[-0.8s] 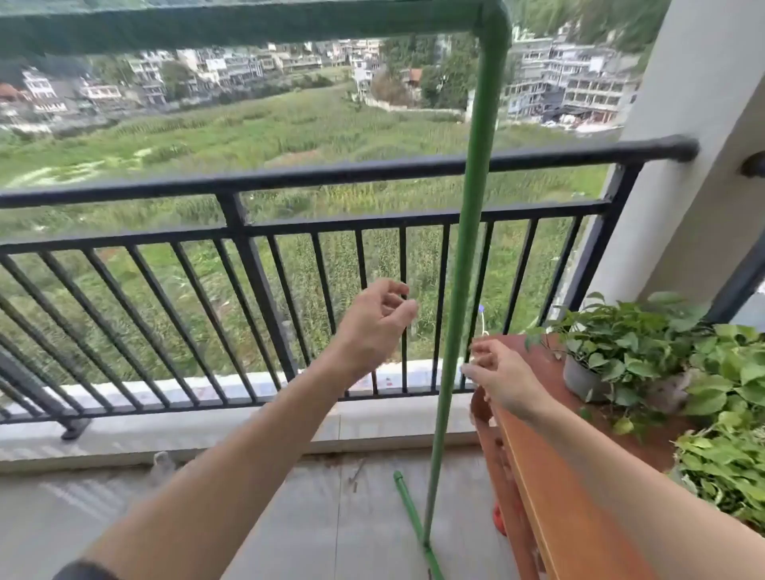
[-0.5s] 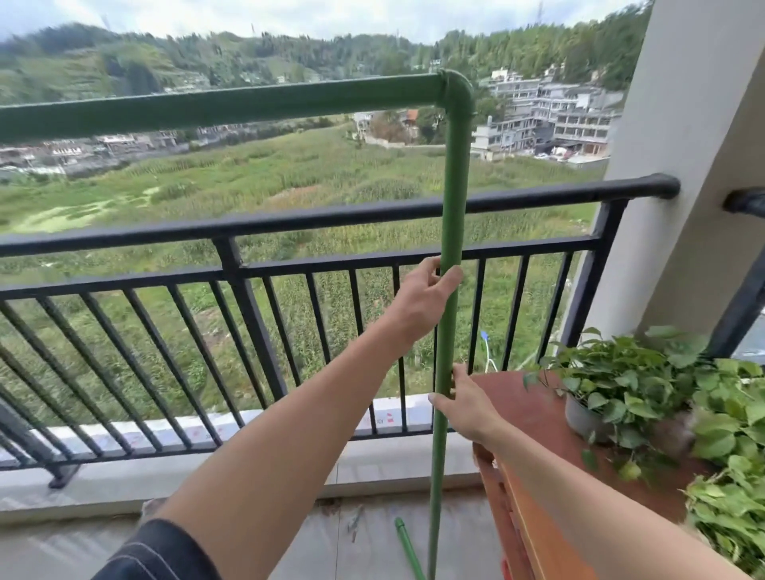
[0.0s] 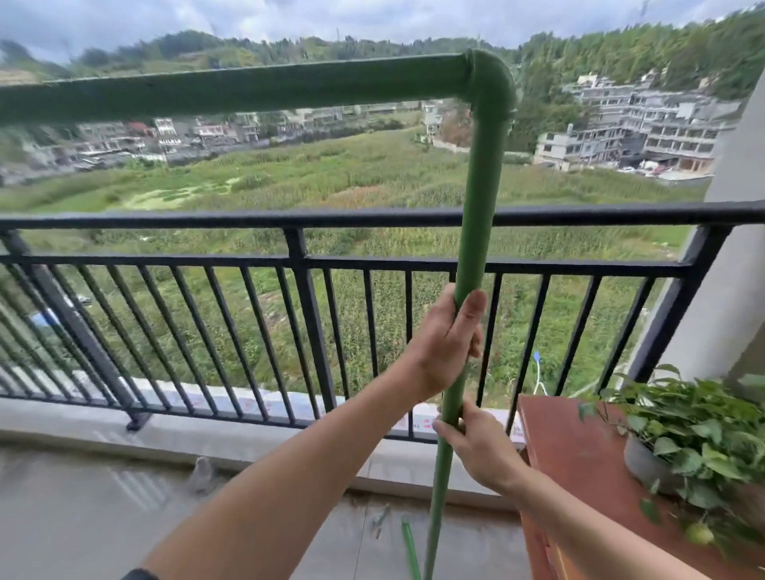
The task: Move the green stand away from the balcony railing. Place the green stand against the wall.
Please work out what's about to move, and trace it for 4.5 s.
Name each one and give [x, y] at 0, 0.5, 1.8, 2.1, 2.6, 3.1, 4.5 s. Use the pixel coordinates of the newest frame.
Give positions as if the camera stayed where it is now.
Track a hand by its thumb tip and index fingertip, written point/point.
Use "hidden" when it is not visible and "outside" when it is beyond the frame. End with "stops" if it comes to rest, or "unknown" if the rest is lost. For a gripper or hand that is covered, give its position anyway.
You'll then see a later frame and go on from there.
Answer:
green pipe stand: [477, 233] [220, 267] outside outside outside [3, 261] outside
left hand: [487, 292]/[483, 312] [241, 340]/[272, 364] outside outside outside [10, 236]/[12, 233] outside
right hand: [434, 422]/[439, 415] [269, 485]/[280, 479] outside outside outside [53, 335]/[66, 330] outside

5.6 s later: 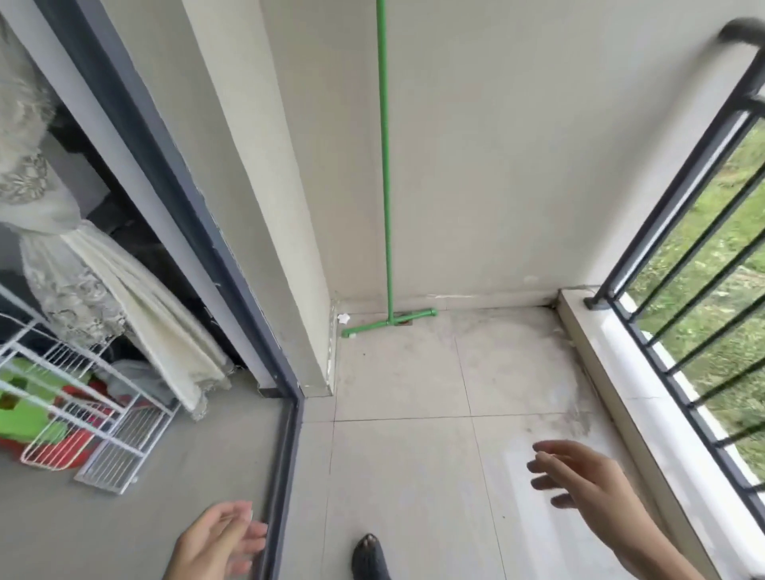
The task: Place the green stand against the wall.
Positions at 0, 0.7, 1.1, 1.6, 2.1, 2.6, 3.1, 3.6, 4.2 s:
green pipe stand: [385, 155] [385, 155] [385, 155] [389, 33] [444, 35] [533, 14] [613, 22] [662, 15] [632, 7]
left hand: [248, 517]/[254, 515] [309, 208]/[313, 210] [346, 101]/[349, 103] [385, 35]/[388, 39] [433, 32]/[432, 37] [525, 13]/[523, 18] [605, 19]/[602, 26] [650, 16]/[646, 23] [624, 24]/[619, 32]
right hand: [543, 460]/[533, 455] [459, 251]/[455, 249] [415, 160]/[412, 159] [383, 125]/[391, 123] [419, 125]/[427, 132] [495, 108]/[503, 115] [561, 112]/[569, 118] [595, 109]/[602, 112] [581, 115]/[587, 120]

